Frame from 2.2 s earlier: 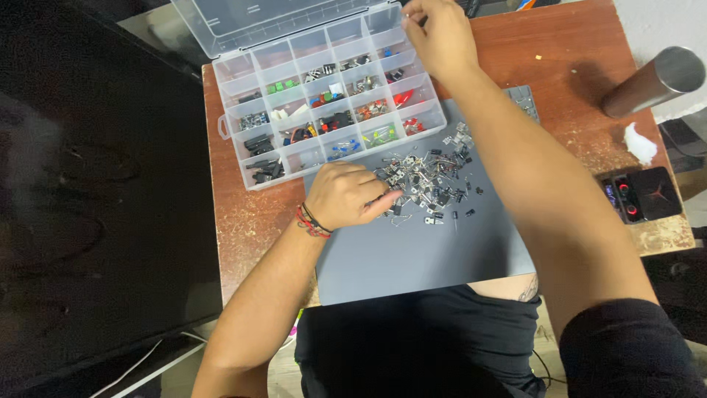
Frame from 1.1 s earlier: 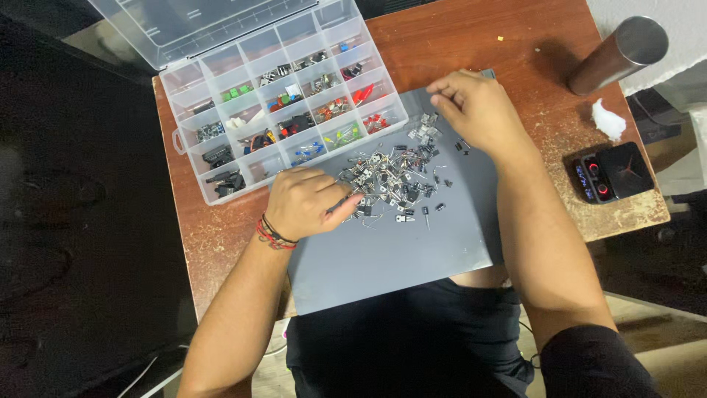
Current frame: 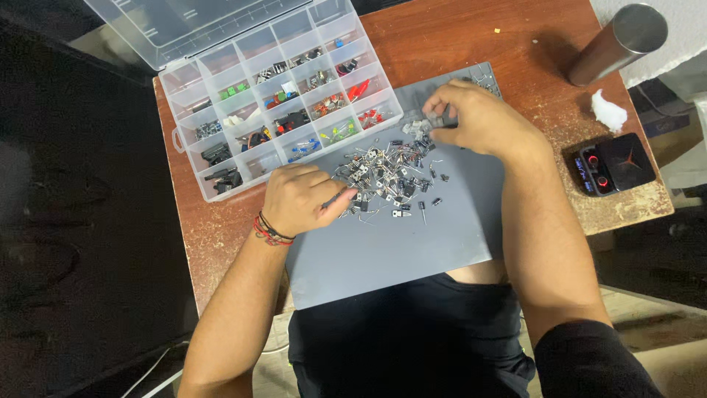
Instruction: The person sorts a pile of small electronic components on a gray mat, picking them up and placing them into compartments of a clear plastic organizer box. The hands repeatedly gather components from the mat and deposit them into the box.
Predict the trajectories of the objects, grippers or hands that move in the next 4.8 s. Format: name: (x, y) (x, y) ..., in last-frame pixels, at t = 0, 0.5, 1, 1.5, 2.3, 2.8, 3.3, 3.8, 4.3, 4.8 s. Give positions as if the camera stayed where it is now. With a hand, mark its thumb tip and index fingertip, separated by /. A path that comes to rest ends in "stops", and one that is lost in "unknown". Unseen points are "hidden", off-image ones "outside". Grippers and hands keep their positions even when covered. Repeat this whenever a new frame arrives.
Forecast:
small translucent silvery component: hidden hidden (436, 119) (432, 118) (419, 107) (363, 164) (360, 165) (360, 164) stops
left hand: (351, 190)/(340, 193) (351, 188)/(340, 192) (350, 188)/(338, 194) (351, 187)/(339, 194) (353, 182)/(345, 185) (357, 167)/(363, 156) (357, 168)/(358, 163) (356, 170)/(358, 163) (353, 165)/(353, 160) (352, 164)/(352, 159)
right hand: (435, 136)/(430, 112) (434, 129)/(434, 115) (440, 133)/(439, 119) (436, 127)/(437, 116) (417, 114)/(414, 108) (363, 167)/(366, 157) (361, 165)/(361, 160) stops

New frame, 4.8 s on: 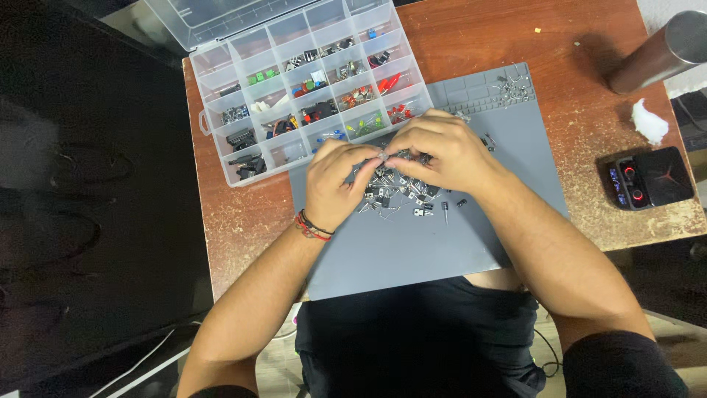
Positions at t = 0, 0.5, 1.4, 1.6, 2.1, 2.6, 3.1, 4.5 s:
left hand: (380, 157)/(381, 152) (379, 157)/(370, 131) (380, 157)/(380, 150) (378, 157)/(379, 146) (377, 159)/(382, 150) stops

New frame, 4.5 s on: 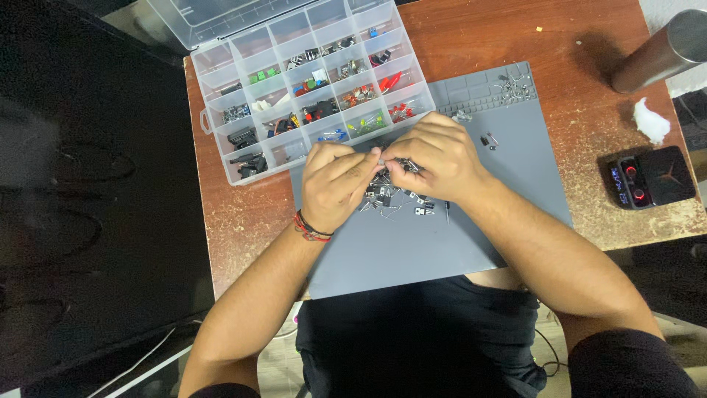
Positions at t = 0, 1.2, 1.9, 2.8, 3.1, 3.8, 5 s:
small translucent silvery component: hidden hidden hidden hidden hidden (453, 103) (398, 137)
left hand: (376, 160)/(382, 153) (377, 160)/(385, 151) (356, 83)/(356, 75) (394, 42)/(397, 18) (407, 162)/(411, 145) (406, 157)/(407, 144) (398, 148)/(398, 125)
right hand: (384, 157)/(384, 159) (387, 152)/(388, 156) (437, 96)/(436, 99) (480, 68)/(477, 66) (474, 112)/(472, 99) (445, 113)/(448, 101) (402, 135)/(405, 135)

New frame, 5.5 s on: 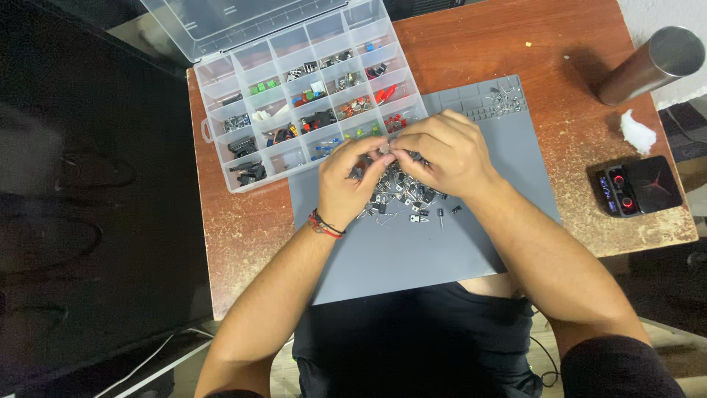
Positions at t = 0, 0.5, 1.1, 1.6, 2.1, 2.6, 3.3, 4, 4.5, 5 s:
small translucent silvery component: (386, 148) (388, 150) (388, 150) (387, 143) (383, 147) (381, 146) (387, 148) (391, 142) (420, 83) (384, 8)
left hand: (391, 157)/(385, 137) (391, 155)/(388, 142) (390, 154)/(391, 138) (382, 148)/(386, 144) (382, 151)/(382, 150) (380, 149)/(379, 145) (381, 148)/(385, 142) (379, 149)/(378, 133) (378, 151)/(378, 147) (381, 151)/(380, 152)
right hand: (394, 146)/(394, 147) (395, 148)/(395, 148) (396, 148)/(396, 150) (391, 153)/(393, 147) (389, 155)/(387, 146) (387, 153)/(385, 139) (388, 150)/(390, 142) (395, 142)/(393, 132) (423, 90)/(428, 80) (388, 15)/(387, 4)

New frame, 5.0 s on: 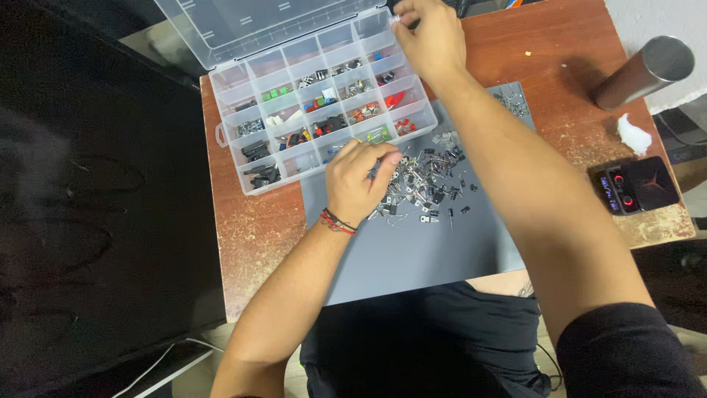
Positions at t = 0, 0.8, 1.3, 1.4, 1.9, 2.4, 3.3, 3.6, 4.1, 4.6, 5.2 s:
small translucent silvery component: hidden hidden hidden hidden hidden hidden (445, 127) (453, 105) (411, 148) (409, 151) (406, 151)
left hand: (396, 153)/(395, 153) (397, 152)/(397, 154) (401, 155)/(400, 153) (401, 155)/(400, 154) (402, 158)/(401, 157) (402, 157)/(402, 158) (407, 159)/(403, 165) (404, 159)/(404, 158) (403, 155)/(405, 143) stops
right hand: (398, 26)/(397, 16) (448, 115)/(451, 109) (446, 147)/(447, 131) (446, 144)/(446, 129) (447, 139)/(445, 124) (435, 141)/(440, 123) (448, 135)/(447, 123) (450, 114)/(450, 100) (408, 154)/(407, 141) (408, 151)/(408, 144) (408, 150)/(408, 147)

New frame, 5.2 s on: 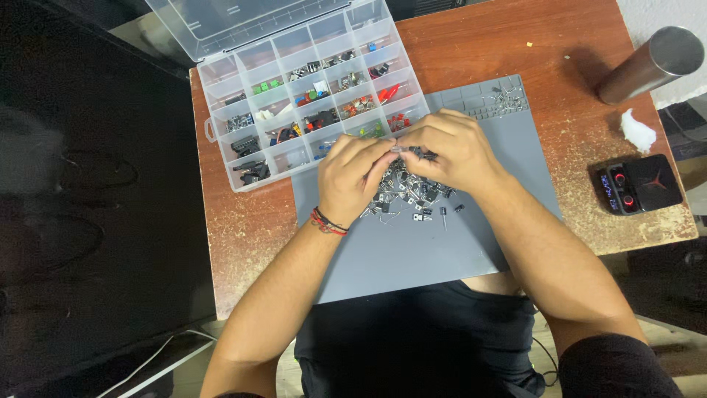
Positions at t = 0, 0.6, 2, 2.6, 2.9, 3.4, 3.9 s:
left hand: (395, 152)/(396, 142) (391, 151)/(392, 141) (350, 21)/(356, 10) (384, 32)/(378, 14) (403, 132)/(403, 116) (408, 161)/(408, 159) (409, 163)/(406, 163)
right hand: (398, 147)/(398, 144) (396, 146)/(395, 133) (439, 129)/(440, 121) (440, 127)/(442, 121) (444, 127)/(442, 121) (441, 130)/(441, 118) (450, 131)/(448, 114)

